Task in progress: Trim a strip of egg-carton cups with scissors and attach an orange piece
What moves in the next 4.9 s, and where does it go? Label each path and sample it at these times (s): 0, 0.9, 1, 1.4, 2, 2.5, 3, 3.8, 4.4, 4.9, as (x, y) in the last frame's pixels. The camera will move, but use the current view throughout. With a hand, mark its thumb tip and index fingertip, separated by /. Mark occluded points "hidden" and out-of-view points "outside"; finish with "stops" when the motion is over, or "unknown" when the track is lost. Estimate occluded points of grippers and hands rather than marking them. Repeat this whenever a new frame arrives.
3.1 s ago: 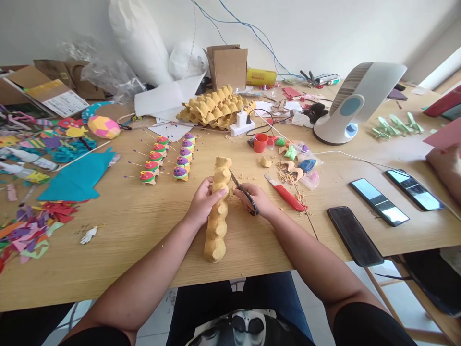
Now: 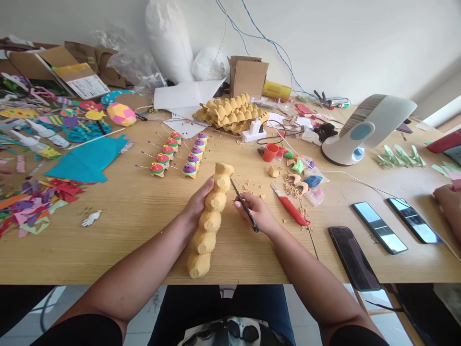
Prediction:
yellow egg-carton strip: (212, 217) (214, 222) (214, 222) (216, 222) (216, 221) (205, 218) (202, 218) (208, 222) (203, 192) (196, 200)
black-handled scissors: (244, 205) (247, 209) (247, 209) (247, 208) (245, 208) (245, 203) (244, 204) (248, 203) (255, 195) (244, 200)
left hand: (215, 177)/(223, 183) (228, 185)/(224, 181) (228, 185)/(224, 182) (231, 185)/(227, 182) (230, 183)/(227, 182) (211, 176)/(219, 188) (212, 173)/(219, 189) (223, 181)/(225, 195) (227, 191)/(227, 186) (227, 187)/(235, 193)
right hand: (230, 205)/(236, 207) (230, 204)/(240, 211) (230, 203)/(240, 211) (230, 203)/(240, 212) (230, 204)/(241, 211) (232, 203)/(240, 208) (233, 205)/(237, 204) (236, 201)/(243, 202) (243, 190)/(247, 195) (234, 197)/(239, 198)

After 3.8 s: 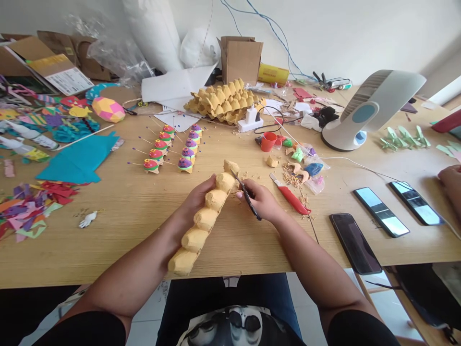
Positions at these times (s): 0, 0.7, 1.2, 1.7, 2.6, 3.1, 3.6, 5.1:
yellow egg-carton strip: (207, 216) (199, 186) (192, 195) (195, 198) (195, 198) (191, 194) (187, 191) hidden
black-handled scissors: (246, 195) (253, 186) (243, 192) (245, 193) (246, 194) (245, 192) (244, 191) (249, 189)
left hand: (219, 174)/(223, 188) (224, 184)/(224, 178) (224, 180)/(233, 186) (227, 181)/(234, 191) (227, 183)/(232, 197) unknown
right hand: (235, 194)/(241, 194) (241, 182)/(246, 187) (232, 190)/(238, 190) (234, 191)/(238, 186) (234, 190)/(236, 185) (235, 189)/(239, 189) (233, 189)/(240, 193) (233, 189)/(242, 191)

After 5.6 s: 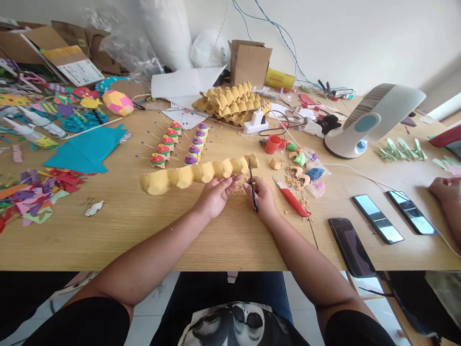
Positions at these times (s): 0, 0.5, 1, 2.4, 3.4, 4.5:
yellow egg-carton strip: (200, 174) (206, 174) (198, 179) (191, 168) (197, 163) (184, 164)
black-handled scissors: (253, 186) (253, 187) (253, 189) (249, 186) (254, 190) (269, 174)
left hand: (233, 178)/(231, 170) (229, 175)/(231, 173) (230, 178)/(229, 167) (222, 168)/(222, 167) (221, 170)/(225, 172) (214, 165)/(216, 165)
right hand: (241, 183)/(247, 188) (242, 184)/(247, 183) (241, 186)/(245, 187) (238, 186)/(243, 189) (242, 190)/(246, 190) (257, 174)/(262, 170)

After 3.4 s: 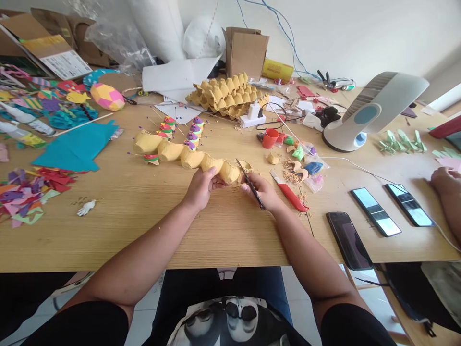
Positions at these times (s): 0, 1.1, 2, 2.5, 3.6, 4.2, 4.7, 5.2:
yellow egg-carton strip: (191, 159) (176, 160) (194, 163) (226, 138) (235, 132) (238, 128) (248, 122) (317, 87)
black-handled scissors: (251, 185) (266, 169) (256, 178) (274, 172) (278, 171) (279, 171) (284, 170) (333, 169)
small egg-carton offcut: hidden (238, 164) (238, 164) (238, 164) (238, 164) (242, 165) (255, 172) (269, 180)
left hand: (216, 166)/(221, 167) (209, 160)/(211, 160) (229, 173)/(233, 171) (241, 189)/(240, 171) (237, 202)/(233, 182) (242, 169)/(233, 156) (243, 206)/(237, 178) (271, 184)/(258, 167)
right hand: (238, 186)/(243, 186) (254, 169)/(259, 165) (237, 186)/(250, 171) (266, 166)/(270, 166) (273, 163)/(276, 164) (274, 162)/(280, 161) (281, 160)/(286, 161) (334, 149)/(340, 152)

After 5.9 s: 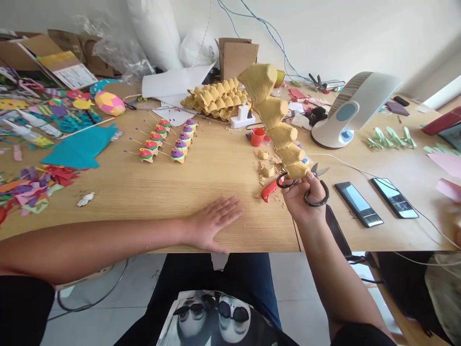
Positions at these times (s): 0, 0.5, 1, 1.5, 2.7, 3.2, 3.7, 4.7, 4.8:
yellow egg-carton strip: (278, 125) (298, 151) (295, 144) (318, 135) (312, 138) (238, 128) (253, 119) (192, 151) (192, 151)
black-handled scissors: (305, 183) (323, 205) (317, 201) (331, 204) (323, 207) (276, 174) (282, 171) (252, 174) (245, 177)
red utility knife: (270, 189) (274, 183) (285, 187) (285, 187) (286, 201) hidden hidden (282, 188) (282, 188)
small egg-carton offcut: (267, 171) (277, 166) (276, 176) (279, 174) hidden hidden hidden hidden hidden
left hand: (228, 248)/(245, 211) (275, 205)/(274, 169) (267, 208)/(271, 173) (276, 180)/(282, 166) (278, 199)/(285, 198) (239, 182)/(242, 177) (274, 173)/(281, 162) (205, 158)/(207, 155) (204, 159)/(206, 156)
right hand: (305, 171)/(311, 173) (324, 194)/(327, 195) (321, 188)/(323, 189) (338, 188)/(341, 185) (329, 192)/(329, 182) (273, 163)/(281, 164) (280, 156)/(284, 159) (240, 173)/(244, 167) (235, 177)/(239, 172)

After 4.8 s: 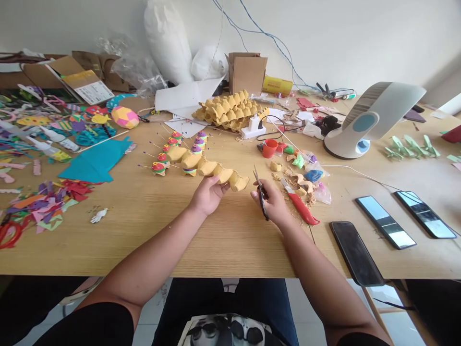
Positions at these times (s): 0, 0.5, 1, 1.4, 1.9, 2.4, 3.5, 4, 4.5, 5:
yellow egg-carton strip: (207, 167) (209, 168) (210, 168) (210, 168) (209, 167) (206, 166) (208, 174) (208, 173) (214, 173) (224, 194)
black-handled scissors: (260, 193) (254, 198) (252, 201) (252, 200) (250, 201) (257, 194) (261, 195) (261, 193) (266, 188) (279, 184)
left hand: (219, 175)/(220, 171) (218, 178)/(220, 171) (216, 178)/(218, 172) (216, 178)/(218, 172) (214, 178)/(218, 168) (212, 173)/(214, 163) (225, 183)/(223, 168) (226, 184)/(223, 169) (225, 180)/(229, 170) (243, 197)/(243, 180)
right hand: (250, 193)/(253, 187) (243, 200)/(247, 194) (242, 206)/(245, 193) (242, 205)/(246, 195) (242, 206)/(245, 196) (247, 197)/(252, 193) (255, 188)/(251, 198) (252, 187)/(253, 197) (254, 187)/(256, 186) (271, 179)/(271, 178)

